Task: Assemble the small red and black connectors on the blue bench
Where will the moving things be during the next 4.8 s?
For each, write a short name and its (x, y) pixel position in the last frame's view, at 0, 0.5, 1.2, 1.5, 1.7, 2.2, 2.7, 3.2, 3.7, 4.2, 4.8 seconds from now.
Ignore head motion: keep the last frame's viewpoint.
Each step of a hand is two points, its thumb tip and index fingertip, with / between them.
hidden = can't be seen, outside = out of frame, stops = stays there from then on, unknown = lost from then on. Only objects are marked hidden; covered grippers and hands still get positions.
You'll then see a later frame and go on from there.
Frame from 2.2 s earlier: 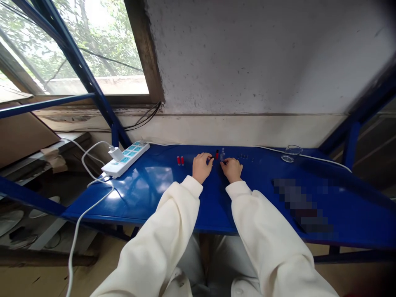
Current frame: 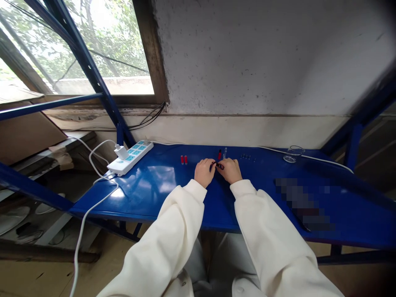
black connector: (215, 163) (206, 152) (190, 159) stops
red connector: (220, 156) (220, 156) (220, 156) (220, 156) (220, 156) (220, 156) (220, 156) (219, 158) (218, 160) (218, 161) (212, 161)
left hand: (215, 164)/(216, 163) (204, 151)/(204, 151) (188, 154)/(190, 155) (188, 155)/(189, 156) (187, 155)/(189, 156) (188, 157)/(189, 156) (208, 155)/(211, 150) (216, 163)/(220, 149) (216, 158)/(215, 160) (215, 161)/(213, 162) (210, 163)/(209, 163)
right hand: (218, 166)/(219, 168) (215, 165)/(214, 163) (215, 165)/(214, 167) (215, 165)/(214, 167) (215, 165)/(214, 167) (215, 165)/(214, 167) (224, 164)/(222, 164) (223, 165)/(223, 160) stops

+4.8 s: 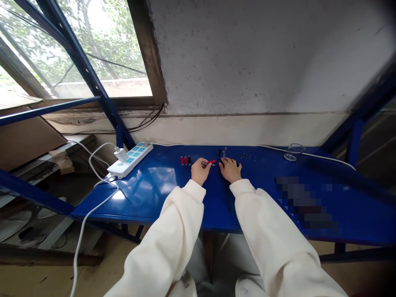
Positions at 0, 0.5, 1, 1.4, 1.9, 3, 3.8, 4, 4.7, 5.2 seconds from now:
red connector: (212, 162) (210, 161) (210, 162) (214, 161) (217, 160) (193, 160) stops
clear plastic sleeve: (223, 155) (217, 160) (218, 160) (218, 161) hidden hidden hidden hidden hidden hidden
left hand: (210, 164)/(209, 164) (207, 163)/(206, 163) (206, 162)/(205, 162) (212, 162)/(211, 159) (216, 160)/(216, 159) (193, 156)/(193, 157) (195, 157)/(193, 157) (200, 151)/(200, 147) (212, 165)/(216, 166) (211, 163)/(213, 159)
right hand: (221, 163)/(221, 159) (222, 158)/(220, 158) (224, 157)/(223, 159) (220, 157)/(220, 160) (221, 158)/(217, 156) (218, 160)/(215, 158) (217, 160)/(214, 158) (221, 159)/(219, 158) (223, 158)/(227, 154) (216, 154)/(218, 155)

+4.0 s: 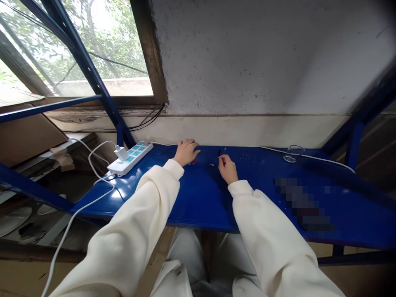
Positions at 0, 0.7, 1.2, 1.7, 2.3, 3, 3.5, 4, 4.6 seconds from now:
black connector: (219, 153) (219, 153) (216, 151) (213, 160) (211, 162) (214, 163) (215, 163) (214, 163) (202, 159)
left hand: (200, 150)/(200, 147) (212, 165)/(215, 166) (211, 163)/(213, 159) (211, 165)/(215, 157) (207, 162)/(207, 159) (212, 164)/(211, 163) (212, 166)/(211, 165) (211, 166)/(211, 165) (187, 153)/(190, 158)
right hand: (221, 159)/(218, 158) (222, 158)/(227, 155) (216, 154)/(218, 155) (216, 163)/(215, 164) (218, 163)/(216, 162) (217, 165)/(214, 159) (218, 166)/(215, 158) (216, 166)/(215, 160) (201, 164)/(203, 163)

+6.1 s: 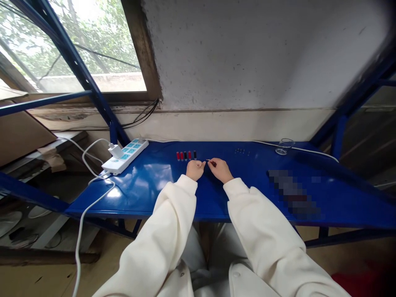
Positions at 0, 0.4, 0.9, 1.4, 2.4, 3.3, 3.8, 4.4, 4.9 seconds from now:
black connector: (195, 154) (195, 154) (195, 154) (195, 154) (200, 151) (208, 154) (208, 157) stops
left hand: (205, 163)/(195, 169) (205, 163)/(196, 169) (205, 161)/(196, 167) (189, 153)/(184, 164) (194, 154)/(188, 164) (204, 159)/(205, 154) (204, 159)/(206, 155) (206, 159)/(206, 157) (205, 159)/(206, 160)
right hand: (210, 163)/(208, 165) (209, 163)/(208, 165) (209, 163)/(207, 165) (205, 162)/(204, 162) (200, 155)/(201, 156) (214, 157)/(210, 153) (218, 153)/(215, 161) stops

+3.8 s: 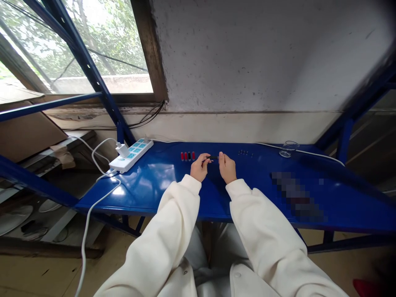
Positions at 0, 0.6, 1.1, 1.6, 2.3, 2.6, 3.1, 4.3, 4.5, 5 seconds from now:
left hand: (208, 159)/(210, 156) (209, 159)/(210, 158) (208, 159)/(210, 160) (207, 158)/(208, 166) (207, 157)/(207, 156) (206, 157)/(207, 158) (203, 156)/(205, 165) (203, 155)/(203, 166) (205, 155)/(206, 160) (204, 154)/(204, 163)

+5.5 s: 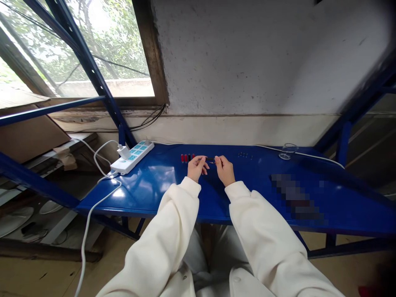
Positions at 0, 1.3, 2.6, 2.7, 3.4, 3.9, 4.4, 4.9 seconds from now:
black connector: (209, 159) (206, 160) (214, 160) (215, 155) (221, 152) stops
clear plastic sleeve: hidden (206, 156) hidden hidden hidden (227, 151) hidden hidden
small metal pin: hidden hidden (201, 160) (202, 161) (211, 162) stops
right hand: (217, 158)/(215, 164) (207, 164)/(208, 166) (209, 162)/(212, 165) (213, 159)/(215, 160) (222, 155)/(223, 155) (225, 156)/(225, 155) (225, 156)/(226, 155) (228, 154)/(227, 152)

